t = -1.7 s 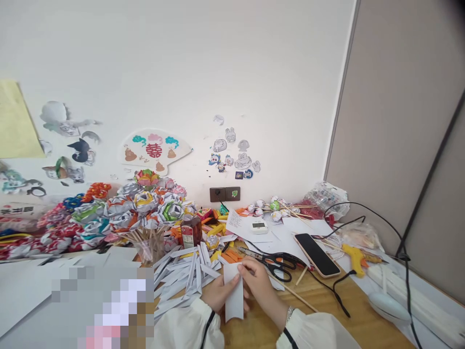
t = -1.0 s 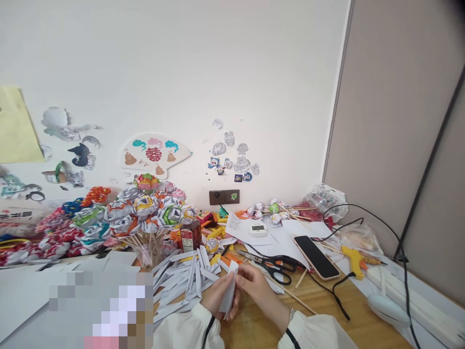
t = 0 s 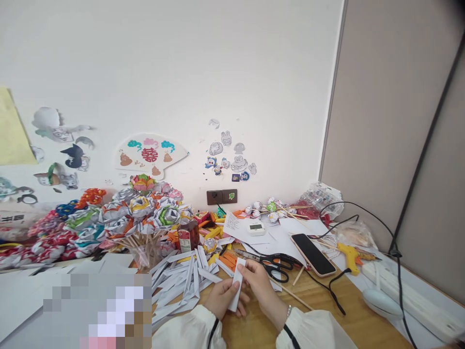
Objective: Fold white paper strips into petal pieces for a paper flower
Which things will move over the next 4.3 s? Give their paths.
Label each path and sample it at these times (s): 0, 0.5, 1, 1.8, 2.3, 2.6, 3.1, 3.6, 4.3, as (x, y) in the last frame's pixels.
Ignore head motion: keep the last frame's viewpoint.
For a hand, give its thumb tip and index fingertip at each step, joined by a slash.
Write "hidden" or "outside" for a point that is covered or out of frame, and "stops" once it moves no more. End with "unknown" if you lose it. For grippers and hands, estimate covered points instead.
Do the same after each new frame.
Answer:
left hand: (241, 281)/(247, 286) (243, 291)/(247, 285) (243, 290)/(245, 288) (243, 290)/(241, 289) (242, 291)/(240, 287) (242, 298)/(240, 286) (242, 303)/(242, 292) (242, 305)/(242, 290) (241, 289)/(237, 290)
right hand: (238, 264)/(241, 274) (240, 263)/(244, 274) (240, 263)/(243, 274) (234, 277)/(233, 276) (233, 282)/(234, 280) (232, 282)/(233, 280) (237, 267)/(240, 281) (241, 261)/(242, 276) (249, 255)/(253, 270)

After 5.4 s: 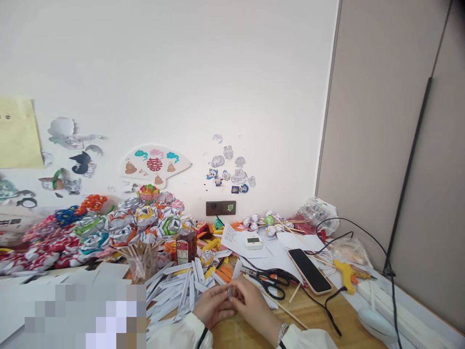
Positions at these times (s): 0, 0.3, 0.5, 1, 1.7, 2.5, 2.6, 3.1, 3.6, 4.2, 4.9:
white paper strip: (235, 273) (233, 276) (231, 278) (233, 276) (230, 280) (228, 280) (228, 279) (235, 269) (234, 315) (234, 312) (227, 316)
left hand: (231, 291)/(234, 287) (230, 291)/(233, 287) (229, 291)/(231, 286) (231, 292)/(231, 284) (238, 300)/(233, 292) (237, 299)/(233, 292) (236, 298)/(232, 291) (236, 302)/(230, 291) (231, 287)/(232, 295) (229, 286)/(226, 294) (225, 285)/(224, 292)
right hand: (236, 300)/(227, 292) (235, 299)/(230, 293) (235, 297)/(233, 294) (237, 289)/(238, 287) (236, 293)/(235, 288) (237, 289)/(234, 276) (237, 284)/(235, 272) (240, 277)/(240, 278) (240, 290)/(234, 280) (234, 289)/(227, 282) (236, 298)/(224, 287)

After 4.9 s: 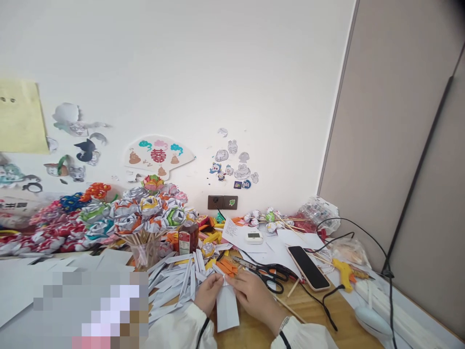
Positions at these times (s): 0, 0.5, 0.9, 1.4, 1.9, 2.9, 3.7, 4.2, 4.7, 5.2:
white paper strip: (227, 305) (226, 303) (223, 301) (222, 302) (222, 300) (219, 303) (232, 281) (224, 271) (230, 271) (229, 272)
left hand: (226, 276)/(224, 283) (230, 282)/(226, 282) (228, 280)/(224, 280) (229, 283)/(226, 282) (227, 281)/(226, 278) (225, 275)/(220, 281) (235, 284)/(232, 286) (229, 277)/(228, 279) (234, 283)/(235, 281) (235, 285)/(232, 283)
right hand: (236, 289)/(225, 278) (235, 290)/(225, 280) (237, 290)/(226, 279) (240, 290)/(227, 277) (237, 290)/(225, 273) (235, 288)/(228, 281) (244, 267)/(244, 280) (232, 289)/(232, 281) (231, 279)/(233, 281) (231, 279)/(232, 282)

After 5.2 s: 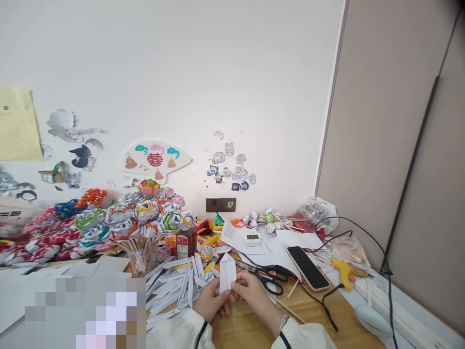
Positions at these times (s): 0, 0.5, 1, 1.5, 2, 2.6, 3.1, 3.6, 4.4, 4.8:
white paper strip: (227, 275) (228, 276) (228, 276) (226, 274) (231, 271) (229, 302) (227, 310) stops
left hand: (234, 288)/(231, 287) (233, 289)/(231, 287) (234, 291)/(231, 287) (233, 286)/(230, 283) (215, 268)/(220, 275) (233, 287)/(228, 293) (231, 285)/(227, 294) (226, 281)/(225, 289) (226, 281)/(223, 291) (224, 279)/(220, 290)
right hand: (230, 283)/(231, 286) (230, 283)/(232, 288) (230, 285)/(235, 289) (231, 281)/(233, 288) (238, 275)/(237, 275) (236, 282)/(230, 273) (234, 284)/(230, 271) (233, 285)/(224, 279) (232, 288)/(222, 281) (231, 290)/(221, 281)

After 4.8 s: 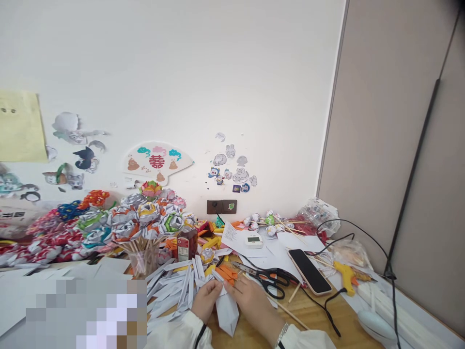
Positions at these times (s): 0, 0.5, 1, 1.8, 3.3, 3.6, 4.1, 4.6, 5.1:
white paper strip: (227, 310) (227, 313) (230, 318) (232, 311) (230, 286) (230, 287) (230, 290) stops
left hand: (225, 281)/(221, 293) (228, 284)/(224, 295) (230, 286)/(225, 299) (232, 291)/(223, 296) (224, 281)/(224, 277) (223, 281)/(224, 276) (224, 278)/(223, 283) (227, 284)/(225, 285) (228, 285)/(225, 288)
right hand: (232, 293)/(222, 284) (232, 291)/(225, 289) (232, 290)/(233, 301) (236, 289)/(234, 297) (238, 280)/(235, 277) (238, 282)/(233, 276) (237, 281)/(232, 280) (236, 284)/(234, 283) (238, 283)/(236, 283)

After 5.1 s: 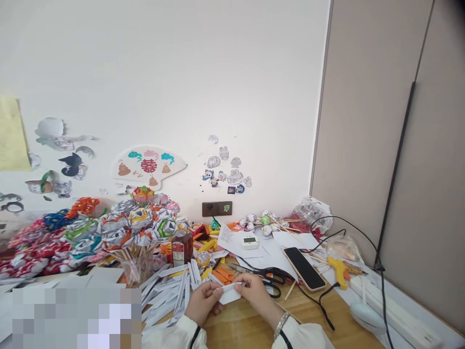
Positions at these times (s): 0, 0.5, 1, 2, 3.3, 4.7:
white paper strip: (230, 294) (230, 294) (229, 295) (229, 296) (229, 302) (228, 307)
left hand: (224, 287)/(222, 291) (224, 291)/(224, 292) (223, 288)/(224, 290) (225, 290)/(221, 296) (226, 294)/(225, 304) (227, 298)/(225, 305)

